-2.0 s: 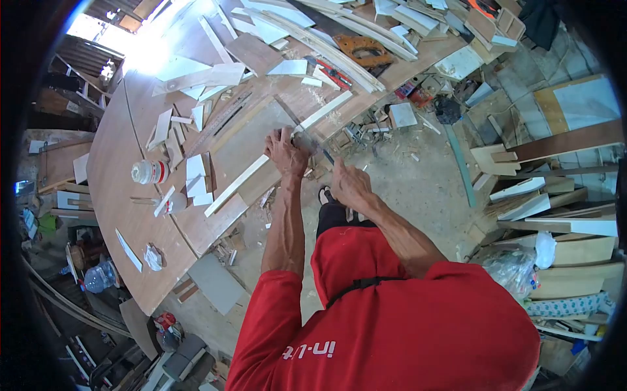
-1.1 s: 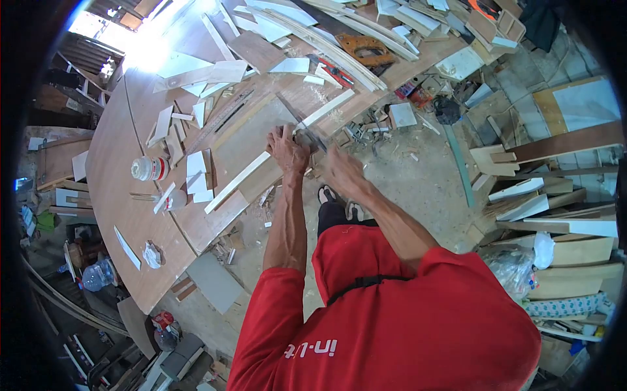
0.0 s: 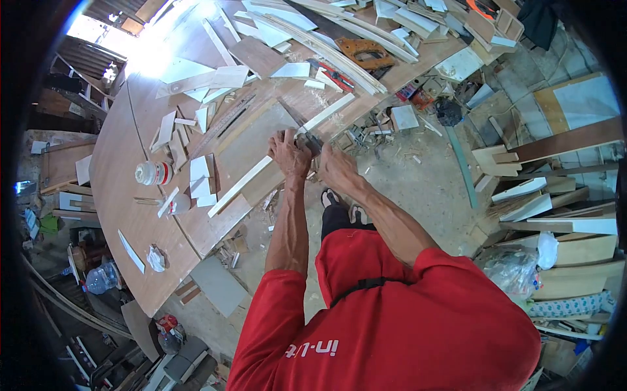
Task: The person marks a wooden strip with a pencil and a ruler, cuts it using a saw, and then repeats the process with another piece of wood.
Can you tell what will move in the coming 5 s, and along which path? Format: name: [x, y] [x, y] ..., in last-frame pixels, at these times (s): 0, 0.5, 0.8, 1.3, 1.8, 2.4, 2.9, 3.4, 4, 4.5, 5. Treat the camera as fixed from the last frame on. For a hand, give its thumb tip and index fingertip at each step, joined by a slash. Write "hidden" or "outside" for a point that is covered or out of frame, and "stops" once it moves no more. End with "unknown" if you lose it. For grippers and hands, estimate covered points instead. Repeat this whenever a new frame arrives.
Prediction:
small saw with blue and red blade: [327, 156] [338, 166] [328, 158] [336, 162] [343, 163] hidden hidden [317, 61] [281, 89] stops
long pale wooden strip: [273, 156] [273, 156] [273, 157] [273, 156] [273, 156] [273, 152] [277, 150] [249, 163] stops
short pale wooden piece: hidden hidden hidden hidden hidden hidden hidden [257, 103] [245, 127] [253, 126] [258, 134]
left hand: [301, 142]/[296, 132] [301, 139]/[296, 131] [301, 140]/[296, 132] [301, 139]/[295, 132] [302, 140]/[295, 131] [303, 140]/[292, 122] [315, 124]/[313, 110] [264, 114]/[263, 112] [251, 129]/[252, 126] [262, 129]/[260, 124] [267, 131]/[264, 123]
right hand: [325, 163]/[331, 155] [332, 170]/[337, 159] [323, 162]/[329, 152] [331, 168]/[337, 159] [342, 171]/[348, 167] [436, 124]/[461, 91] unknown

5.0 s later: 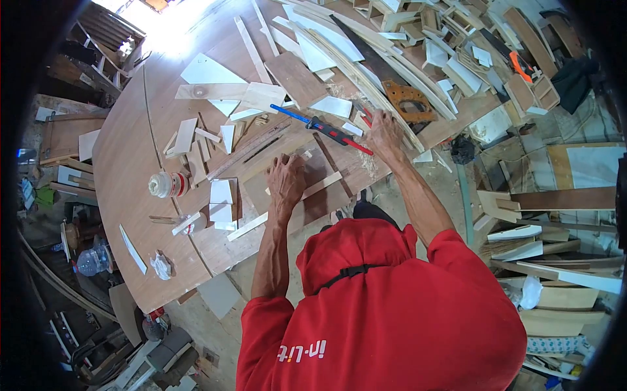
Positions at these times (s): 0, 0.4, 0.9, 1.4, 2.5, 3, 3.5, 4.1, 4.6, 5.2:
red utility knife: [369, 119] [371, 120] [331, 157] [320, 158] [345, 149] [355, 151] [355, 171] [348, 176] [348, 175] [353, 161]
short pale wooden piece: [290, 171] [289, 172] [291, 171] [290, 171] [318, 159] [324, 168] [324, 182] [324, 182] [326, 181] [320, 185]
left hand: [301, 169]/[298, 160] [302, 169]/[297, 157] [306, 166]/[301, 155] [304, 162]/[302, 161] [316, 165]/[315, 155] [325, 168]/[325, 161] [327, 188]/[325, 179] [330, 187]/[329, 176] [332, 186]/[332, 174] [302, 203]/[296, 189]
right hand: [371, 128]/[378, 115] [370, 133]/[380, 123] [331, 167]/[342, 160] [328, 170]/[333, 167] [332, 162]/[331, 150] [338, 164]/[338, 158] [343, 181]/[344, 173] [343, 189]/[344, 177] [341, 185]/[345, 182] [338, 173]/[345, 181]

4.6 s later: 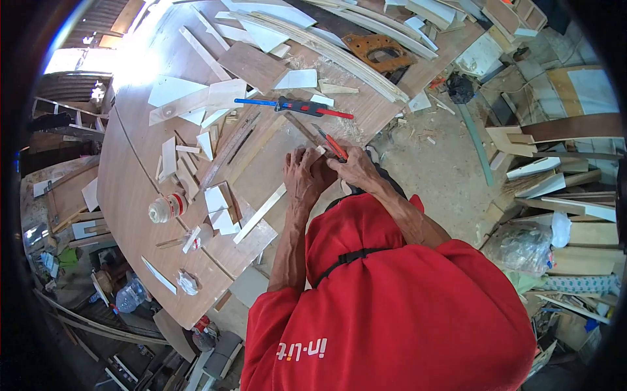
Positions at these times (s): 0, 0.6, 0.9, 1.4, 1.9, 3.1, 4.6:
red utility knife: [334, 147] [336, 129] [342, 119] [344, 118] [345, 115] [333, 87] [344, 93]
long pale wooden strip: [282, 190] [275, 198] [278, 192] [278, 193] [277, 194] [276, 194] [271, 201]
dark pencil: [241, 146] [241, 146] [241, 146] [241, 146] [241, 146] [241, 146] [240, 163]
left hand: [317, 163]/[315, 151] [292, 189]/[283, 177] [296, 184]/[289, 175] [321, 185]/[303, 166] [313, 175]/[300, 159] [336, 175]/[307, 155] [340, 183]/[308, 159]
right hand: [328, 160]/[333, 154] [320, 148]/[332, 154] [327, 142]/[337, 150] [328, 142]/[335, 148] [330, 139]/[341, 148] [325, 92]/[331, 81] [246, 174]/[249, 165]

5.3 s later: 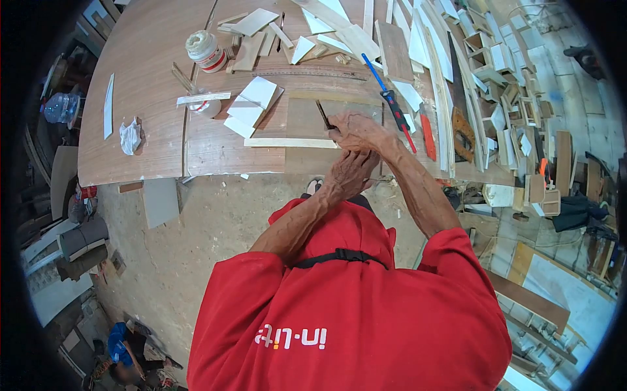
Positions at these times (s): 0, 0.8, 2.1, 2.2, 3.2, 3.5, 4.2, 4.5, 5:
long pale wooden strip: [315, 144] [317, 144] [320, 143] [319, 143] [357, 144] [360, 144] [352, 145] [352, 145] [359, 146]
short pale wooden piece: [361, 145] [360, 145] [339, 85] [341, 84] [358, 83] stops
dark pencil: [324, 116] [390, 119] [361, 100] [362, 99] [415, 143] [406, 157] [419, 153] [406, 156] [388, 180]
metal ruler: [306, 73] [306, 73] [306, 73] [306, 73] [312, 74] [309, 73] [353, 20] [377, 97] [375, 138]
left hand: [372, 183]/[373, 155] [373, 182]/[377, 149] [331, 150]/[331, 138] [331, 150]/[332, 139] [333, 92]/[334, 74] [330, 77]/[335, 61] [386, 25]/[393, 24] [391, 93]/[388, 93] [360, 132]/[356, 124]
right hand: [329, 132]/[336, 127] [376, 117]/[368, 115] [361, 92]/[354, 85] [362, 87]/[358, 81] [405, 138]/[398, 134] [396, 153]/[390, 157] [407, 145]/[402, 154] [399, 146]/[390, 143] [382, 174]/[376, 182]

